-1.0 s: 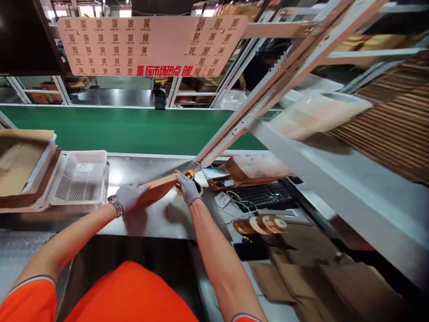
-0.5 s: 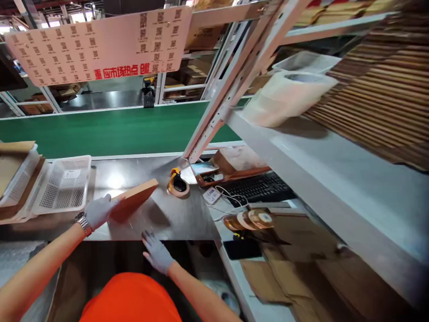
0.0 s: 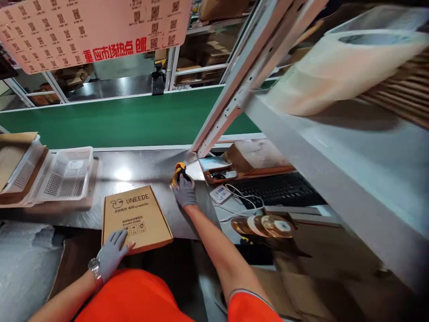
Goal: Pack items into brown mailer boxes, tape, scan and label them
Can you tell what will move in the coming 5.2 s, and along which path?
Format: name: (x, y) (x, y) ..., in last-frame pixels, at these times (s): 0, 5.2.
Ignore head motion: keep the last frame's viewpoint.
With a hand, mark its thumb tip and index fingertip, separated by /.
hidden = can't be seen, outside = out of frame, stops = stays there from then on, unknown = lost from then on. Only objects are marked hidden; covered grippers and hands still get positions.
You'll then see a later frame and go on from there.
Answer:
yellow tape dispenser: (180, 176) (158, 255)
left hand: (118, 254)/(134, 246) (146, 257)/(152, 229)
right hand: (172, 185)/(179, 175) (163, 274)/(162, 254)

